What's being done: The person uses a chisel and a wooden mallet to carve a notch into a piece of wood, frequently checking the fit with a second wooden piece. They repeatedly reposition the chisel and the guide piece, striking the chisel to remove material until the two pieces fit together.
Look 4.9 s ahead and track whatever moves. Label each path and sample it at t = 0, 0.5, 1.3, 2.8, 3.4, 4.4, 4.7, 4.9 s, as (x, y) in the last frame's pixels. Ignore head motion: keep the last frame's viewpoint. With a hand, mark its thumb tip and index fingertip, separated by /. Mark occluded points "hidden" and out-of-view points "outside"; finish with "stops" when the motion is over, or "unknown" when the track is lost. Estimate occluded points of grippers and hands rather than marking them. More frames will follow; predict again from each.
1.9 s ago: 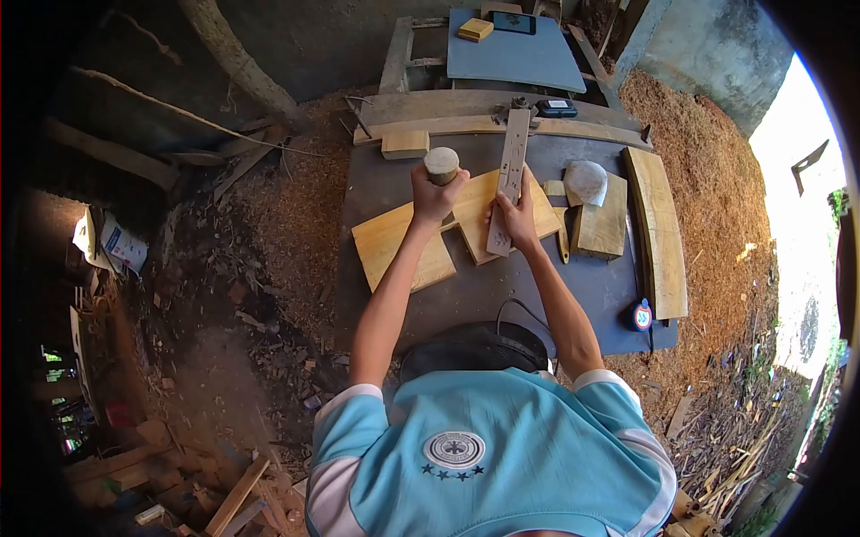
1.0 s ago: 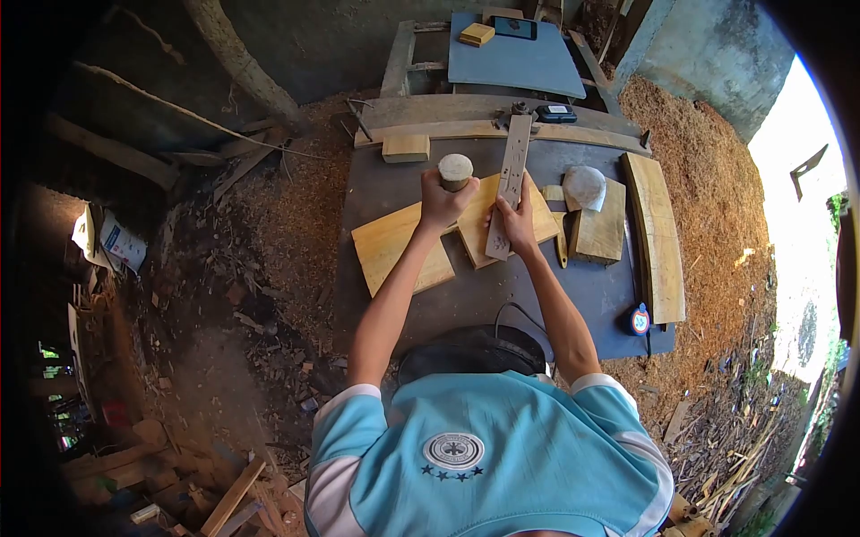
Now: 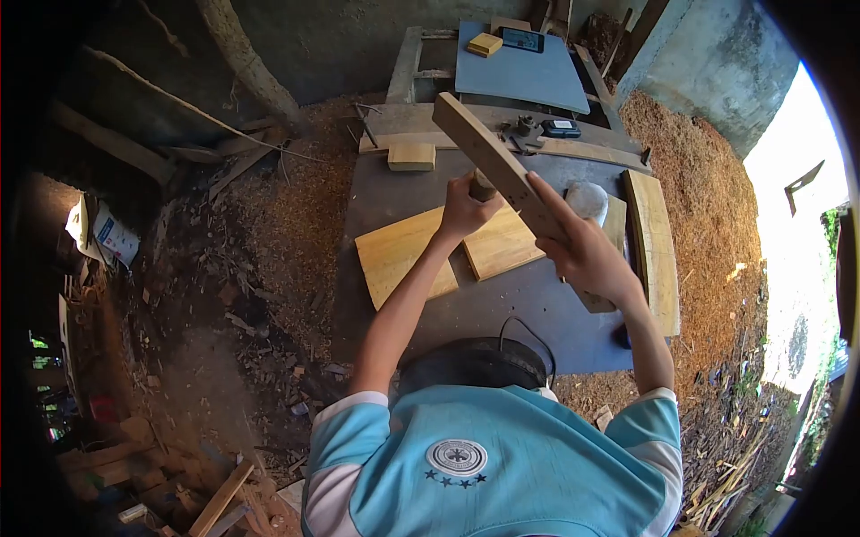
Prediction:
wooden-handled chisel: (480, 191) (479, 188) (480, 189) (433, 208) (449, 216) (462, 204) (451, 204) (453, 206)
flat wooden mallet stick: (517, 192) (511, 186) (655, 147) (518, 201) (517, 201) (654, 132) (539, 150) (590, 129)
left hand: (500, 193)/(497, 186) (499, 192)/(495, 184) (497, 192)/(493, 187) (450, 200)/(441, 194) (470, 218)/(462, 213) (483, 204)/(477, 204) (472, 203)/(467, 205) (473, 204)/(468, 201)
right hand: (549, 245)/(536, 176) (535, 241)/(531, 177) (643, 184)/(684, 113) (507, 219)/(531, 192) (506, 216)/(529, 190) (607, 186)/(667, 134) (574, 256)/(597, 170) (547, 236)/(571, 156)

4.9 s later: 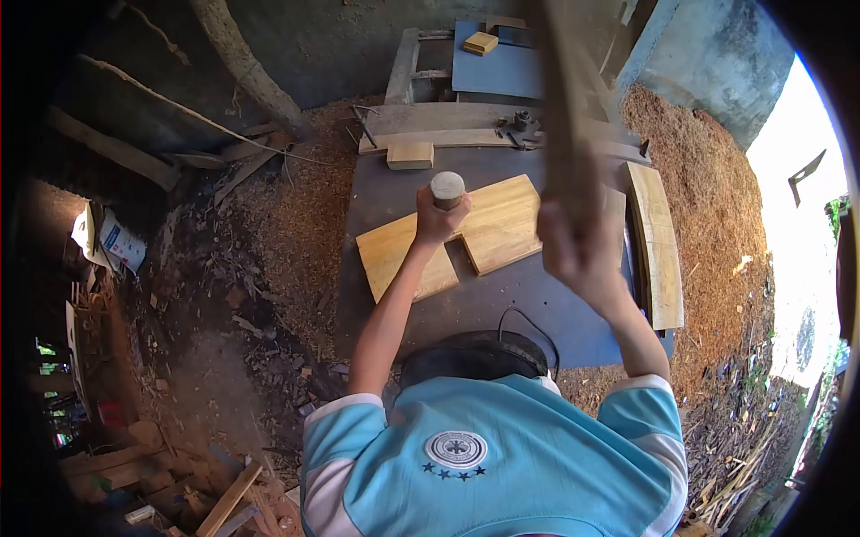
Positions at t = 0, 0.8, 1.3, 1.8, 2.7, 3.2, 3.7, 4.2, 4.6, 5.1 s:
wooden-handled chisel: (447, 200) (453, 202) (444, 205) (445, 221) (451, 219) (431, 195) (423, 194) (426, 196) (420, 199) (415, 197)
flat wooden mallet stick: (570, 114) (664, 95) (581, 122) (512, 195) (520, 199) stops
left hand: (467, 198)/(462, 195) (472, 197)/(467, 201) (462, 203)/(456, 197) (461, 227)/(450, 214) (458, 231)/(450, 224) (433, 173)/(430, 170) (439, 183)/(431, 183) (442, 188)/(432, 183) (434, 189)/(424, 186) (428, 188)/(418, 183)
right hand: (535, 222)/(552, 141) (597, 164)/(666, 52) (571, 183)/(604, 89) (507, 220)/(525, 188) (513, 214)/(536, 187) stops

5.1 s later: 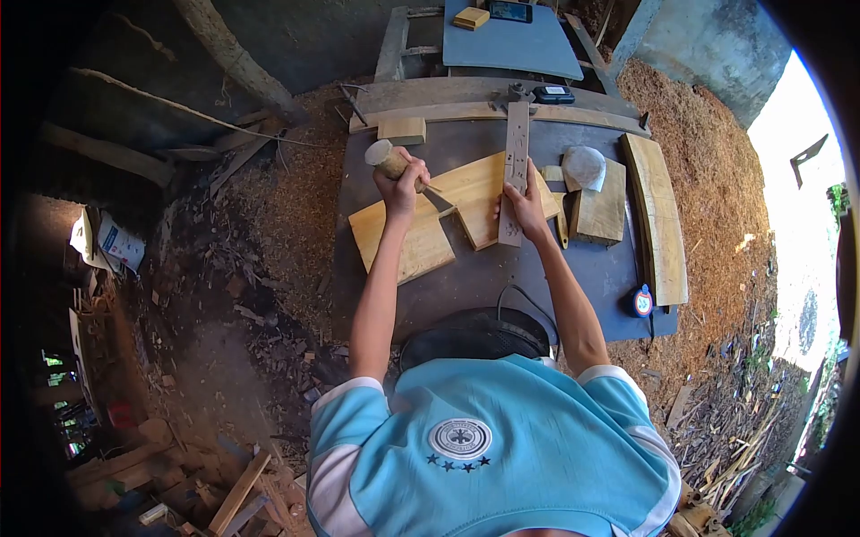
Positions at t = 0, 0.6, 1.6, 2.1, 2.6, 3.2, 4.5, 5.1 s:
wooden-handled chisel: (404, 172) (425, 167) (449, 171) (492, 172) (479, 176) (435, 158) stops
flat wooden mallet stick: (515, 173) (518, 101) (503, 91) (546, 173) (544, 211) (544, 211) (544, 211) (537, 204)
long curved wooden plank: (660, 216) (660, 216) (660, 216) (660, 216) (660, 216) (661, 210) (417, 297) (414, 291)
left hand: (418, 162)/(408, 158) (467, 171)/(460, 162) (474, 171)/(466, 160) (475, 171)/(467, 172) (458, 205)/(443, 185) (450, 261)/(433, 194) (398, 255)/(411, 201) (401, 262)/(413, 206)
right hand: (507, 184)/(528, 157) (524, 173)/(545, 96) (546, 177)/(549, 85) (559, 231)/(566, 187) (618, 232)/(640, 215) (659, 261)/(681, 235) (467, 337)/(439, 299) (508, 280)/(559, 233)

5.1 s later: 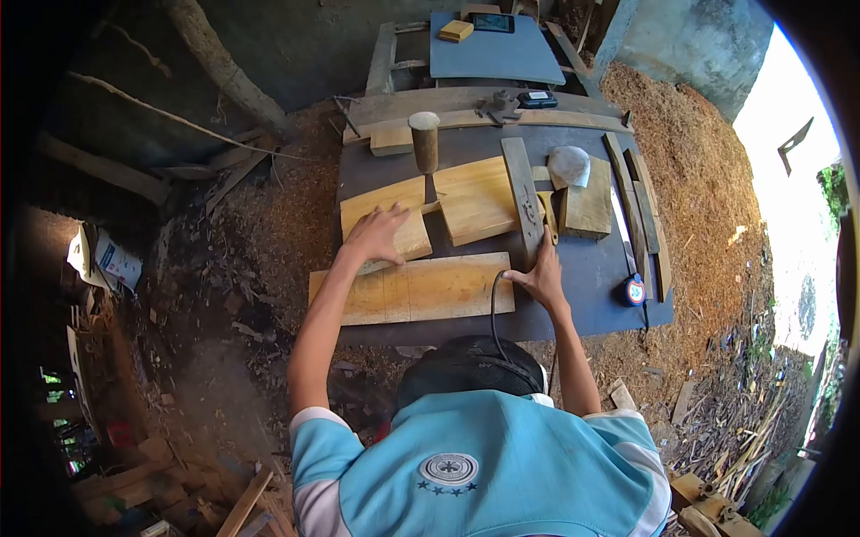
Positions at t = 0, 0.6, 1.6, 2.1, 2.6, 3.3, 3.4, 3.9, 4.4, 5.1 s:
wooden-handled chisel: (426, 153) (426, 153) (426, 153) (426, 153) (464, 198) (463, 208) (463, 213) (374, 251) (406, 233) (397, 243)
flat wooden mallet stick: (525, 201) (538, 166) (530, 269) (559, 204) (703, 166) (532, 155) (526, 153) (517, 180) stops
notched wooden board: (438, 196) (438, 204) (410, 284) (452, 226) stops
long curved wooden plank: (411, 290) (457, 252) stops
left hand: (397, 263)/(407, 209) (360, 209)/(348, 214) (325, 282)/(324, 283) (396, 234)/(355, 208) (490, 206)/(478, 201) (490, 215)/(476, 211) (489, 222)/(474, 217) (346, 234)/(353, 239) (405, 210)/(397, 212) (404, 218)/(396, 219)
right hand: (502, 276)/(548, 228) (529, 200)/(528, 190) (506, 323)/(510, 302) (553, 248)/(563, 222) (648, 212)/(656, 173) (531, 219)/(541, 210) (515, 196)/(522, 190) (505, 198)/(508, 200) stops

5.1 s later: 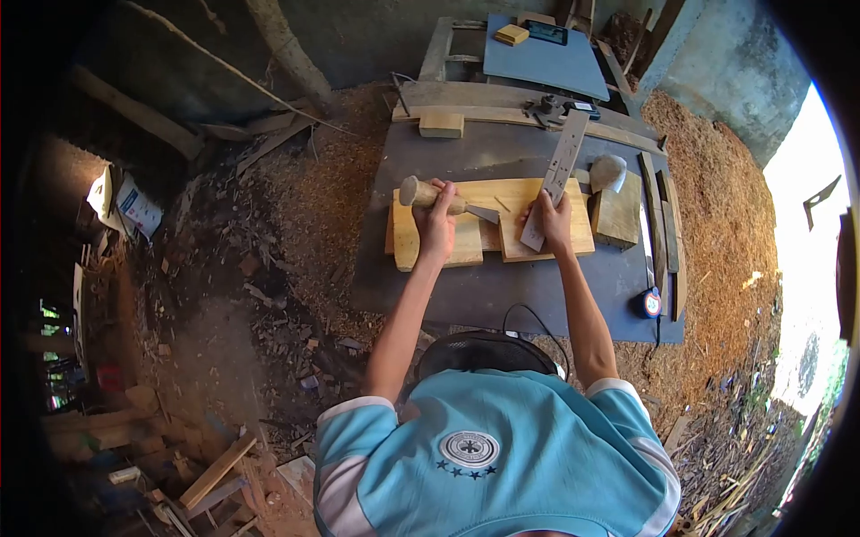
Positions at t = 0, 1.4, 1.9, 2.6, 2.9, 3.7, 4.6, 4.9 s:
wooden-handled chisel: (445, 203) (440, 210) (434, 235) (503, 195) (532, 184) (512, 162) (509, 182) (513, 162)
flat wooden mallet stick: (556, 179) (555, 178) (555, 179) (553, 187) (586, 172) (718, 87) (552, 178) (729, 94)
left hand: (450, 188)/(441, 188) (437, 196)/(432, 195) (419, 232)/(414, 227) (525, 208)/(511, 196) (551, 195)/(542, 174) (531, 171)/(517, 163) stops
right hand: (544, 190)/(544, 194) (542, 190)/(543, 193) (542, 190)/(542, 193) (543, 200)/(545, 201) (578, 206)/(581, 190) (702, 98)/(705, 76) (572, 201)/(580, 184) (703, 44)/(706, 25)

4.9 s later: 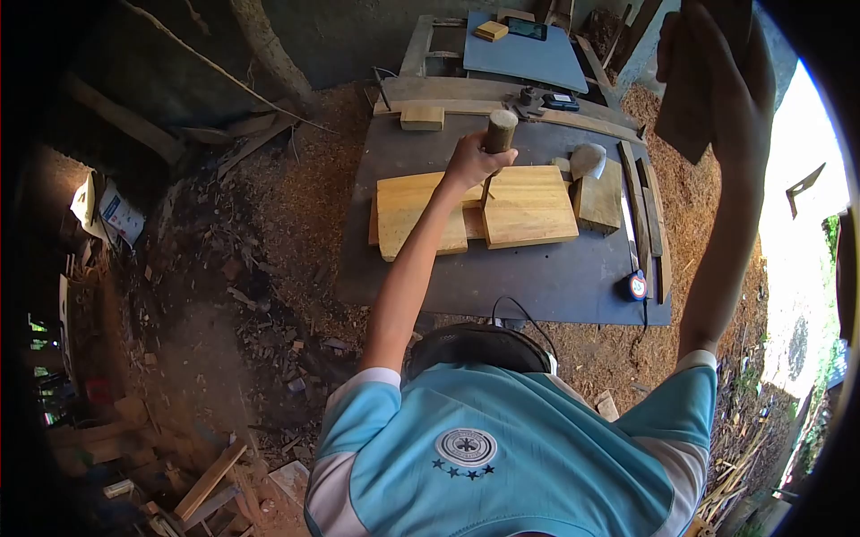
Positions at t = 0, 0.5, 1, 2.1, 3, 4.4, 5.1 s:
wooden-handled chisel: (494, 149) (496, 146) (495, 149) (459, 155) (471, 144) (451, 155) (472, 150)
flat wooden mallet stick: (699, 60) (715, 56) (569, 118) (546, 171) stops
left hand: (514, 155)/(500, 152) (514, 157)/(502, 158) (512, 156)/(503, 155) (484, 144)/(469, 134) (498, 144)/(484, 147) (471, 157)/(464, 154) (493, 154)/(487, 161)
right hand: (671, 16)/(675, 2) (700, 8)/(697, 8) (550, 152)/(556, 151) (535, 182)/(535, 186) stops

